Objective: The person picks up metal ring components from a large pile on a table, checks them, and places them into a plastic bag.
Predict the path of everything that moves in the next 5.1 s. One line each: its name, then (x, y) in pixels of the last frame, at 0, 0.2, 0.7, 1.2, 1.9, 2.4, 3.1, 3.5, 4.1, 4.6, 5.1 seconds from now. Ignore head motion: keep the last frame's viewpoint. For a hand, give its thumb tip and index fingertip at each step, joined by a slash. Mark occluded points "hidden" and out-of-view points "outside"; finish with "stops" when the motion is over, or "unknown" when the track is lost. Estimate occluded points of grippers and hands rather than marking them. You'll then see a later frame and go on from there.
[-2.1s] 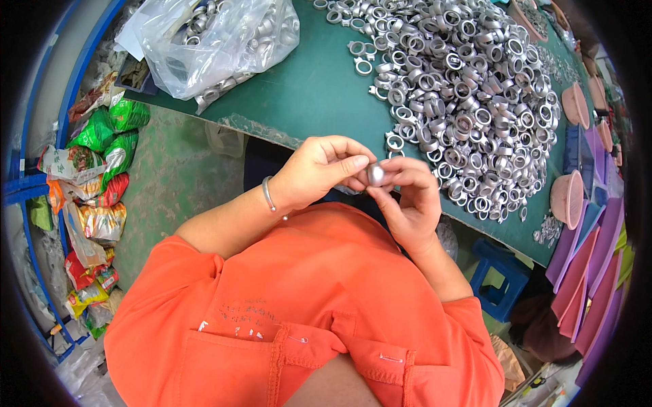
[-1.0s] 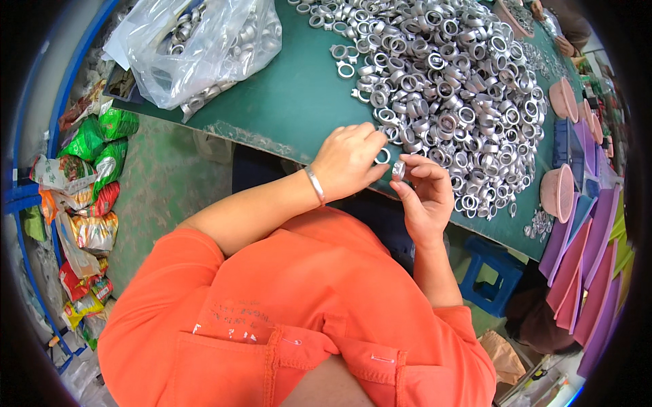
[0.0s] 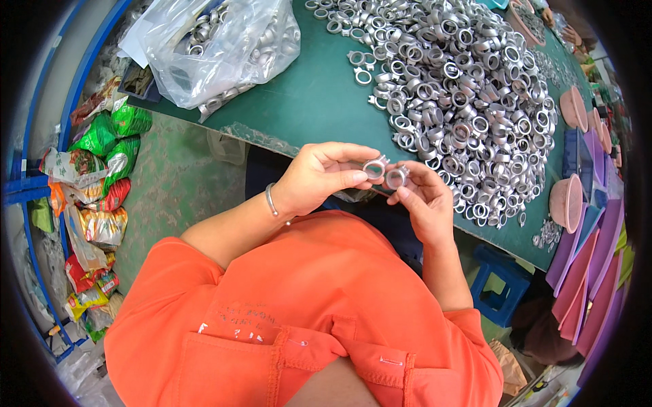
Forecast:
silver metal ring: (395, 178) (386, 189) (384, 192) hidden hidden hidden hidden hidden hidden hidden hidden
silver metal ring: (374, 169) (293, 80) hidden hidden hidden hidden hidden hidden hidden hidden hidden
silver metal ring: (403, 139) (403, 139) (403, 139) (397, 122) (388, 160) (390, 170) (356, 197) hidden hidden hidden hidden
silver metal ring: hidden hidden hidden (395, 107) (380, 114) (355, 164) (343, 190) hidden hidden hidden hidden
silver metal ring: hidden hidden hidden hidden hidden hidden hidden (419, 150) (389, 184) (346, 205) hidden
silver metal ring: hidden hidden hidden hidden hidden hidden hidden hidden (402, 141) (402, 141) (388, 162)
left hand: (361, 172)/(374, 154) (273, 92)/(275, 70) (351, 166)/(359, 142) (345, 195)/(350, 183) (374, 121)/(372, 113) (340, 155)/(355, 152) (337, 196)/(338, 186) (317, 191)/(321, 189) (343, 219)/(344, 210) (350, 211)/(356, 200) (325, 185)/(331, 175)
right hand: (399, 190)/(398, 163) (393, 201)/(390, 174) (381, 204)/(385, 178) (395, 136)/(402, 128) (382, 180)/(390, 168) (399, 172)/(392, 157) (366, 204)/(361, 193) (413, 160)/(419, 155) (391, 196)/(405, 166) (386, 180)/(385, 180) (390, 177)/(396, 168)

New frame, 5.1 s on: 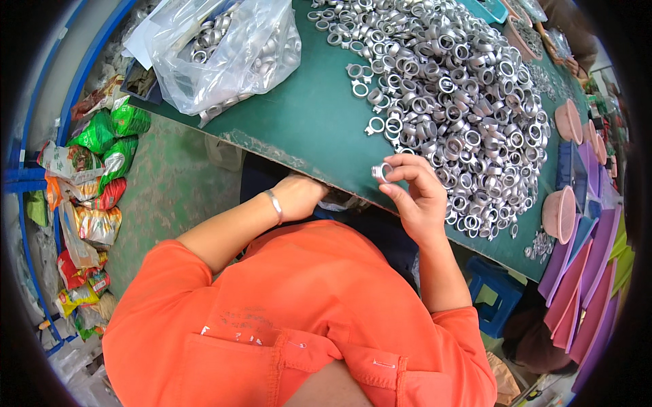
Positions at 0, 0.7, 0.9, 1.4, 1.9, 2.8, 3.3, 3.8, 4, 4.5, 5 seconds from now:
silver metal ring: (382, 173) (389, 211) (364, 234) (343, 216) hidden hidden hidden hidden hidden hidden hidden
silver metal ring: hidden (405, 156) (405, 156) (405, 156) (406, 156) (389, 182) (361, 207) hidden hidden hidden hidden
silver metal ring: (376, 125) (376, 125) (376, 125) (376, 125) (376, 125) (364, 173) (349, 192) hidden hidden hidden hidden
silver metal ring: hidden hidden hidden hidden hidden (393, 139) (393, 139) (385, 140) (383, 164) (385, 181) (383, 181)
silver metal ring: hidden hidden hidden hidden hidden (373, 97) (373, 97) (373, 97) (373, 97) (362, 119) (367, 180)
left hand: (320, 194)/(326, 184) (312, 176)/(313, 170) (312, 208)/(306, 208) (311, 166)/(307, 157) (353, 207)/(349, 198) (348, 171)/(359, 160) (339, 183)/(360, 187) (346, 210)/(351, 208) (361, 168)/(368, 157) (360, 125)/(363, 113) (355, 181)/(367, 167)
right hand: (383, 188)/(389, 179) (386, 209)/(378, 198) (366, 230)/(360, 223) (350, 218)/(345, 214) (408, 170)/(408, 163) (398, 186)/(395, 166) (372, 203)/(367, 186) (378, 152)/(387, 146) (373, 174)/(383, 169) (374, 188)/(406, 168) (389, 191)/(385, 167)

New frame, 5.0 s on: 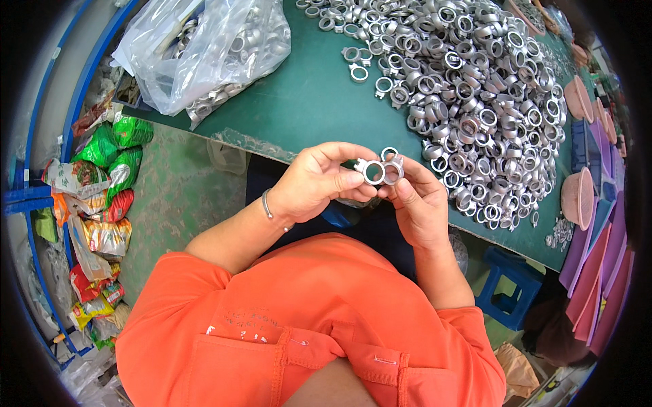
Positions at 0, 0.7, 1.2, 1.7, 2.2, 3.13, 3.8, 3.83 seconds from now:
silver metal ring: (391, 172) (351, 200) hidden hidden hidden hidden hidden hidden
silver metal ring: (373, 172) (340, 204) hidden hidden hidden hidden hidden hidden
silver metal ring: (389, 155) (389, 155) (382, 188) (340, 195) hidden hidden hidden hidden
clear plastic bag of metal rings: (209, 56) (209, 56) (209, 56) (209, 56) (209, 56) (229, 33) (229, 52) (229, 52)
left hand: (359, 173)/(373, 157) (344, 185)/(355, 191) (349, 191)/(360, 194) (345, 181)/(358, 184) (361, 20)/outside (345, 21)/(325, 9) (325, 14)/(291, 12) (326, 15)/(292, 13)
right hand: (399, 182)/(393, 157) (378, 177)/(387, 165) (386, 199)/(393, 195) (390, 185)/(382, 181) (380, 184)/(377, 174) (379, 12)/outside outside outside

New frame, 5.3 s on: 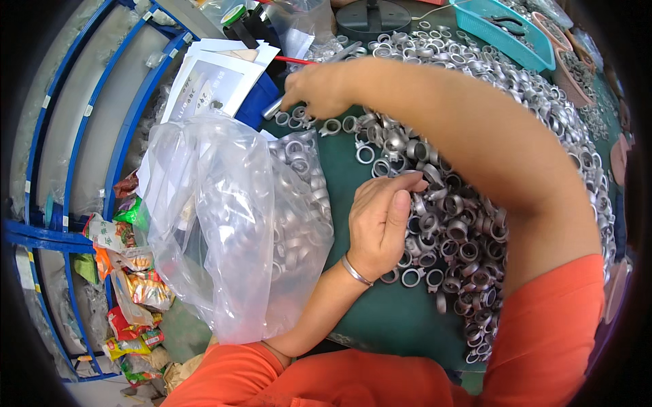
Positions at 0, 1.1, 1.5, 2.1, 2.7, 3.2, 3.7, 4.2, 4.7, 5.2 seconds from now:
handful of silver metal rings: (302, 116) (381, 92) (371, 105) (379, 83) (385, 65) (404, 84) (397, 113) (374, 145) (376, 180) (426, 252)
clear plastic bag of metal rings: (239, 224) (271, 220) (271, 218) (283, 213) (287, 223) (281, 219) (277, 213) (256, 205) (249, 195) (244, 187)
left hand: (406, 195)/(414, 178) (368, 161)/(334, 150) (369, 161)/(330, 151) (366, 158)/(356, 139) (383, 161)/(372, 143) (371, 159)/(354, 140) (359, 159)/(331, 150) (356, 158)/(324, 139) (343, 177)/(323, 157) (454, 283)/(405, 193)
right hand: (311, 115)/(291, 109) (343, 72)/(359, 50) (340, 109)/(354, 100) (391, 165)/(370, 152) (358, 47)/(355, 43) (358, 80)/(366, 72) (331, 117)/(344, 105) (336, 135)/(345, 109) (341, 172)/(359, 156) (410, 231)/(418, 210)

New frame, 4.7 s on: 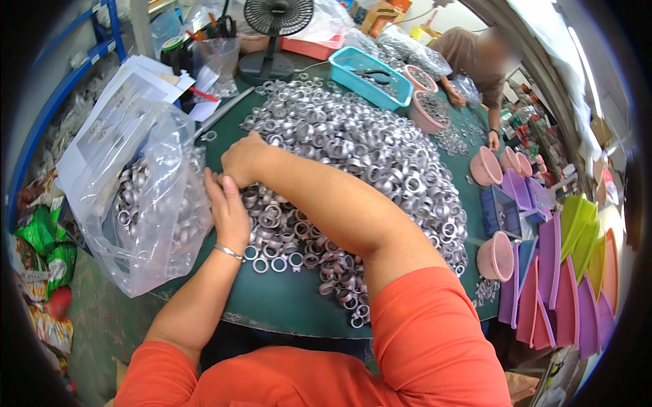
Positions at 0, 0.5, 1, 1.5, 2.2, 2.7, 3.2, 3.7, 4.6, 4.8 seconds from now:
silver metal ring: hidden hidden (357, 327) (355, 322) (340, 337) (325, 344) (315, 345) hidden hidden hidden
silver metal ring: hidden hidden hidden (326, 297) (323, 305) (304, 336) (298, 339) (272, 337) (298, 344) (303, 346)
handful of silver metal rings: (249, 191) (289, 238) (341, 245) (330, 248) (330, 248) hidden hidden hidden hidden hidden
left hand: (225, 178)/(210, 169) (312, 247)/(267, 184) (346, 269)/(361, 219) (300, 344)/(303, 335) (316, 316)/(317, 311) (291, 338)/(302, 324) (287, 342)/(293, 329) (265, 340)/(267, 328) (272, 312)/(279, 296) (279, 334)/(285, 325)
right hand: (223, 181)/(236, 172) (274, 216)/(279, 204) (362, 270)/(359, 256) (347, 330)/(355, 321) (338, 343)/(346, 331) (335, 338)/(325, 328) (316, 341)/(307, 334) (306, 309)/(304, 299) (297, 354)/(300, 338) (304, 357)/(304, 338)

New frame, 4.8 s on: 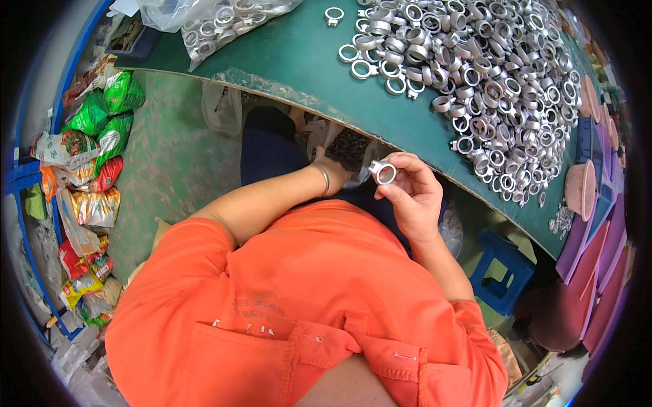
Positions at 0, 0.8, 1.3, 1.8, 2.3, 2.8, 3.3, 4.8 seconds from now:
silver metal ring: (395, 84) (395, 84) (395, 84) (402, 118) (418, 133) hidden hidden hidden
silver metal ring: (361, 69) (361, 69) (361, 69) (371, 94) (382, 121) (355, 87) hidden hidden
silver metal ring: hidden hidden hidden (391, 68) (391, 68) (391, 68) (373, 99) (311, 24)
silver metal ring: hidden hidden hidden (415, 86) (415, 86) (415, 86) (405, 87) (410, 125)
left hand: (344, 179)/(353, 171) (336, 180)/(343, 180) (358, 181)/(365, 177) (366, 107)/(366, 96) (361, 118)/(373, 106) (376, 100)/(377, 89) (359, 112)/(364, 100) (324, 55)/(324, 15)
right hand: (382, 188)/(390, 160) (373, 150)/(370, 139) (379, 117)/(388, 110) (394, 134)/(410, 123) (432, 143)/(427, 121) (421, 115)/(423, 103) (409, 97)/(420, 96) (398, 143)/(414, 118)

